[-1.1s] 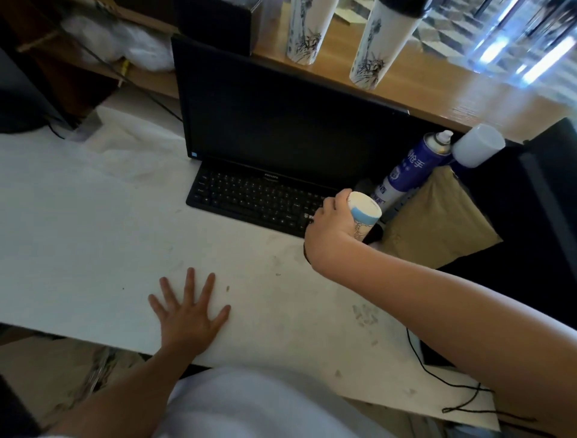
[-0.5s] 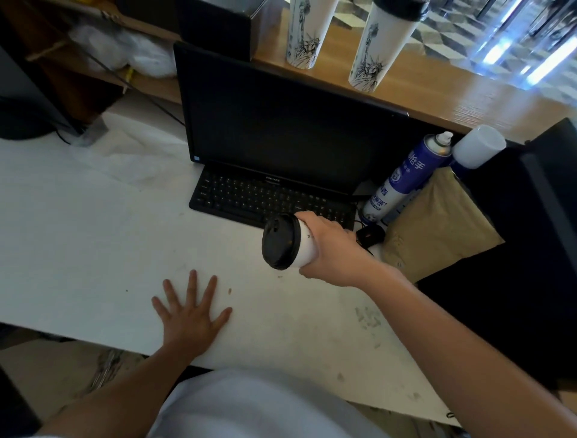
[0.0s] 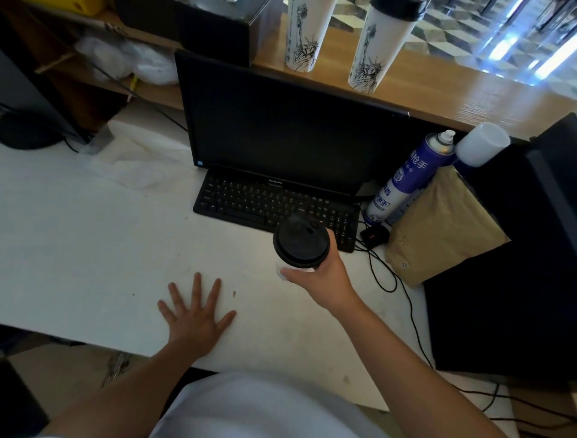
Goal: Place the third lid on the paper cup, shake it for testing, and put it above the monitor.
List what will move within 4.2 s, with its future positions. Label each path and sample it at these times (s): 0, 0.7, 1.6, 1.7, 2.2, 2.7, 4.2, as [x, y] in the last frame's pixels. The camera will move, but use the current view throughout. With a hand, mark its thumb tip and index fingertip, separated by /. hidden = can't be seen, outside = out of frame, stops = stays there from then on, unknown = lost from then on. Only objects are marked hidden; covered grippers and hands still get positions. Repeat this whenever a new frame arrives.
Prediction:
white paper cup with black lid: [300, 250] [309, 256] [298, 228] [302, 226] [341, 201] [408, 145] [453, 61]
left hand: [232, 309]/[212, 278] [279, 291]/[276, 254] [280, 251]/[295, 229] [283, 245]/[300, 223] [305, 205]/[321, 186] [400, 168]/[406, 124] [438, 84]/[449, 48]
right hand: [281, 274]/[304, 232] [286, 273]/[317, 241] [307, 255]/[322, 226] [311, 254]/[327, 226] [332, 226]/[360, 190] [392, 164]/[423, 129] [446, 81]/[453, 67]

